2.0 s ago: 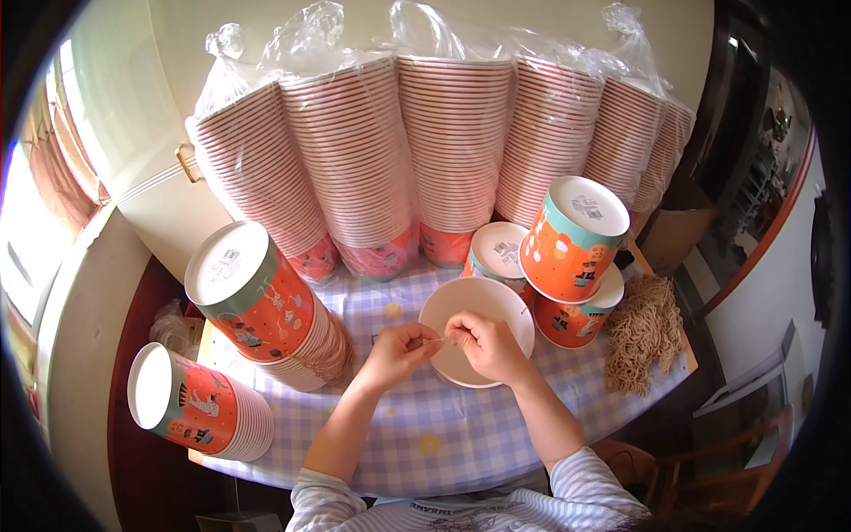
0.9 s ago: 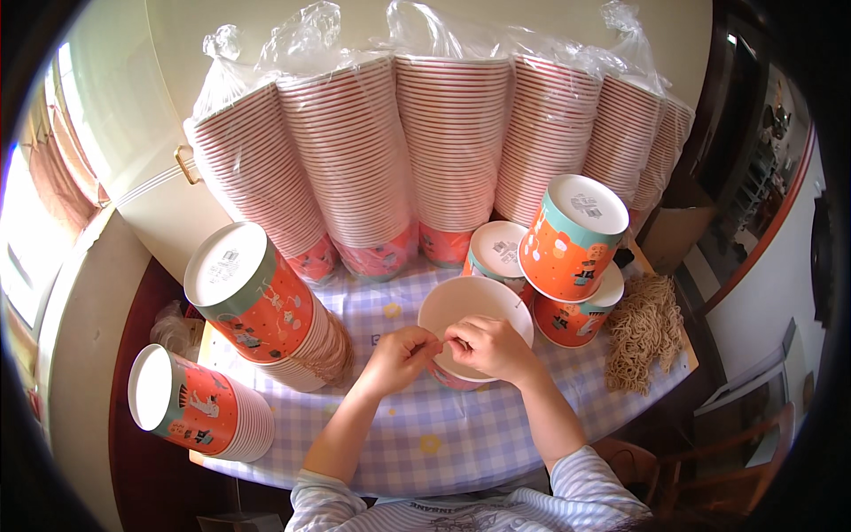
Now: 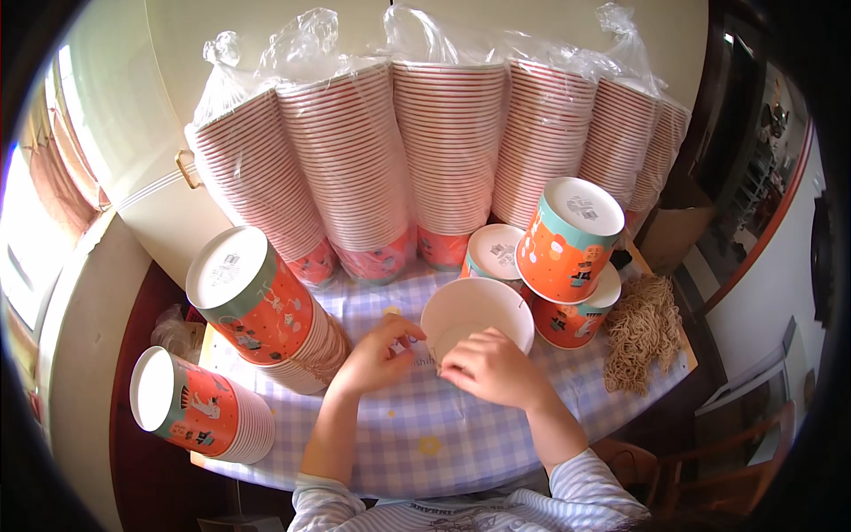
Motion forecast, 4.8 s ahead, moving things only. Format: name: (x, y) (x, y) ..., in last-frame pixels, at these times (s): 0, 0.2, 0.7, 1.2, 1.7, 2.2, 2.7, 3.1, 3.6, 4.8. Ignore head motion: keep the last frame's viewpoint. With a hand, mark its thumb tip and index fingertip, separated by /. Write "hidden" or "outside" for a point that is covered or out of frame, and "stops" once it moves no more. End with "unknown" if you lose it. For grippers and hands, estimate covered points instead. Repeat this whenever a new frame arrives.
orange Halloween paper bucket: (477, 326) (477, 330) (475, 332) (457, 340) (456, 335) (438, 327) (433, 326) (425, 327) (421, 326) (421, 317)
piece of twine: (437, 367) (435, 369) (436, 378) (430, 397) (425, 384) (433, 384) (434, 380) (439, 380) (437, 378) (432, 368)
left hand: (418, 350)/(423, 340) (409, 354)/(408, 350) (436, 393)/(438, 391) (417, 383)/(417, 383) (427, 389)/(429, 386) (430, 395)/(430, 390) (436, 403)/(435, 399) (444, 412)/(443, 408) (434, 400)/(434, 392) (421, 370)/(423, 359)
right hand: (449, 370)/(455, 364) (441, 399)/(441, 396) (449, 405)/(445, 400) (454, 425)/(458, 426) (446, 413)/(450, 406) (436, 391)/(439, 383) (434, 383)/(436, 382) (437, 377)/(437, 381) (437, 379)/(434, 379) (437, 372)/(435, 369)

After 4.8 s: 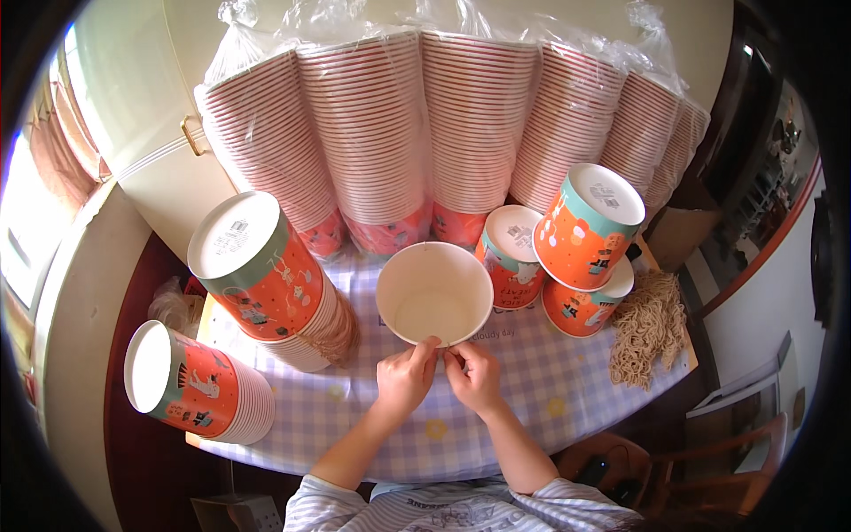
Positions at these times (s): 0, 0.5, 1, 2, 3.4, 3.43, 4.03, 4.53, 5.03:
orange Halloween paper bucket: (433, 297) (437, 297) (444, 302) (453, 300) stops
left hand: (431, 351)/(434, 340) (431, 349)/(430, 340) (439, 363)/(448, 359) (442, 359)/(451, 361) (446, 355)/(447, 352) (447, 355)/(447, 352) (446, 348)/(446, 353) (431, 343)/(426, 349) (402, 333)/(409, 317)
right hand: (448, 354)/(446, 351) (449, 359)/(443, 361) (451, 369)/(450, 370) (451, 373)/(455, 376) (447, 368)/(453, 364) (446, 370)/(452, 365) (445, 376)/(443, 376) (458, 384)/(467, 386) (493, 337)/(494, 320)

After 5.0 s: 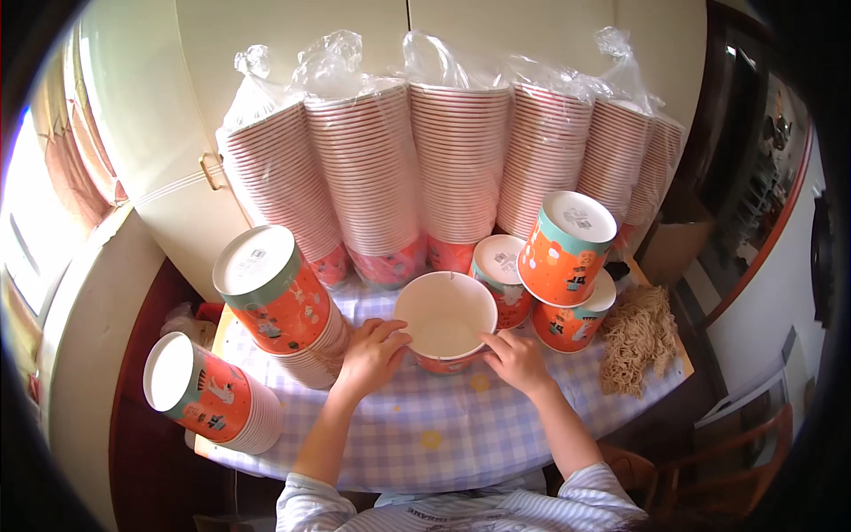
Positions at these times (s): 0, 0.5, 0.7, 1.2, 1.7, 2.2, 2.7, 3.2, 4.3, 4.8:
orange Halloween paper bucket: (445, 321) (392, 376) (272, 273) (245, 247) (267, 276) (272, 280) stops
left hand: (401, 350)/(407, 335) (292, 351)/(299, 353) (206, 275)/(216, 270) (226, 288)/(224, 273) (272, 317)/(234, 289) (293, 329)/(240, 300) (296, 333)/(240, 308) (299, 333)/(239, 312) (401, 352)/(392, 328) (567, 259)/(570, 230)
right hand: (485, 353)/(484, 337) (436, 273)/(424, 289) (350, 220)/(350, 240) (304, 226)/(302, 230) (325, 266)/(317, 268) (330, 273)/(318, 271) (328, 274)/(317, 269) (331, 276)/(318, 276) (420, 369)/(416, 362) (431, 383)/(427, 379)

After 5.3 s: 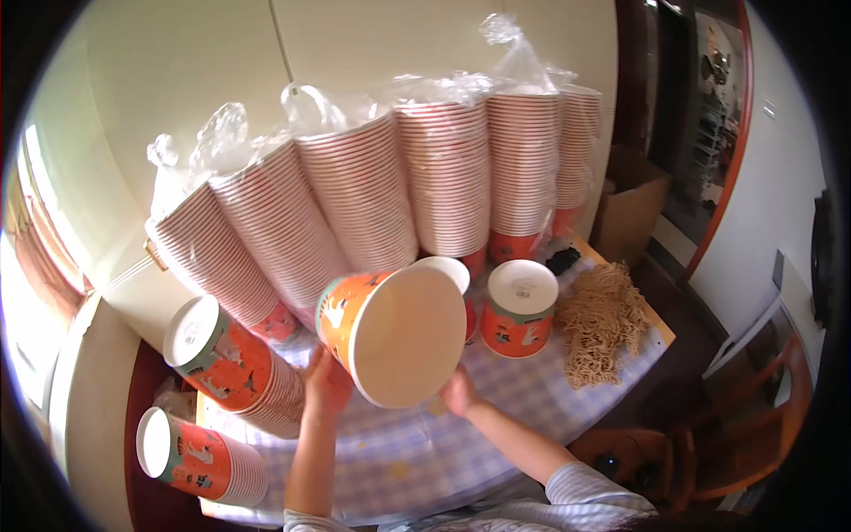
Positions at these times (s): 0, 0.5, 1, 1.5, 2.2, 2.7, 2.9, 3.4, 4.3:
orange Halloween paper bucket: (390, 332) (410, 372) (410, 373) (391, 357) (374, 359) (390, 358) (388, 358) (396, 360) (409, 359)
left hand: (326, 347)/(336, 331) (366, 387)/(368, 375) (361, 405)/(367, 382) (380, 412)/(361, 406) (400, 413)/(394, 403) (406, 418)/(401, 408) (407, 417)/(402, 407) (416, 421)/(415, 407) (417, 423)/(419, 411)
right hand: (441, 359)/(428, 348) (446, 372)/(441, 354) (448, 371)/(448, 346) (431, 375)/(425, 363) (412, 403)/(409, 392) (408, 408)/(411, 401) (412, 407)/(413, 401) (452, 388)/(451, 381) (560, 341)/(562, 339)

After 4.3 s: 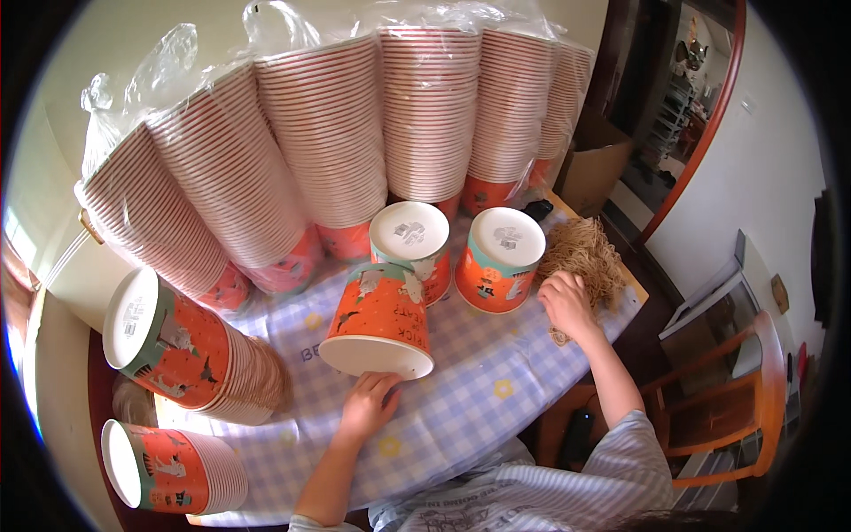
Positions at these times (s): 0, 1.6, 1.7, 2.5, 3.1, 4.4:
orange Halloween paper bucket: (379, 321) (363, 314) (363, 314) (368, 316) (368, 316) (348, 326)
left hand: (397, 393)/(398, 379) (381, 374)/(372, 362) (379, 373)/(370, 361) (386, 378)/(376, 369) (387, 379)/(378, 369) (395, 369)/(390, 361)
right hand: (542, 297)/(544, 295) (405, 368)/(398, 362) (405, 368)/(396, 363) (397, 380)/(395, 376) (399, 369)/(396, 367) (391, 361)/(398, 345)

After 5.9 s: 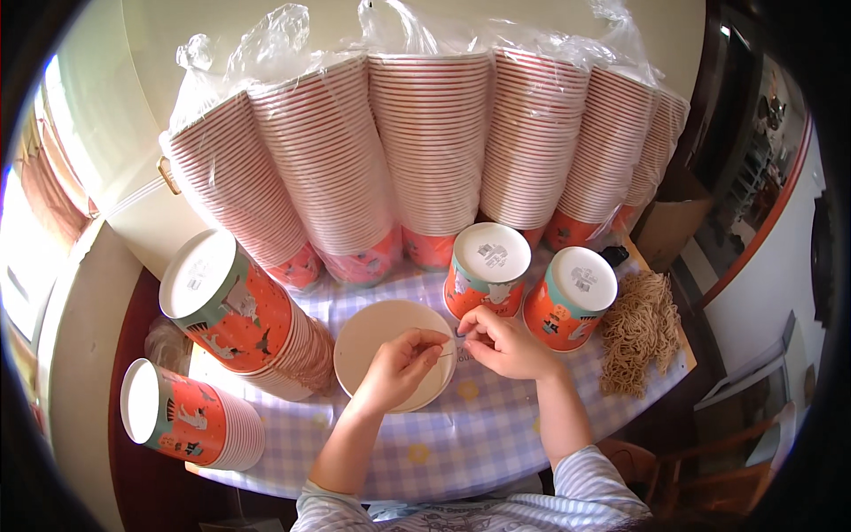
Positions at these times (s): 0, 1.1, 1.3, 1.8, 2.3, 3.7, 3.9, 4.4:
left hand: (436, 352)/(442, 345) (442, 352)/(442, 351) (438, 349)/(435, 351) (434, 352)/(422, 345) (432, 347)/(420, 342) (435, 351)/(436, 342) (436, 351)/(431, 343) (433, 358)/(430, 335)
right hand: (466, 346)/(464, 332) (461, 348)/(461, 340) (468, 346)/(472, 340) (445, 361)/(448, 348) (445, 342)/(449, 335) (445, 345)/(441, 340) stops

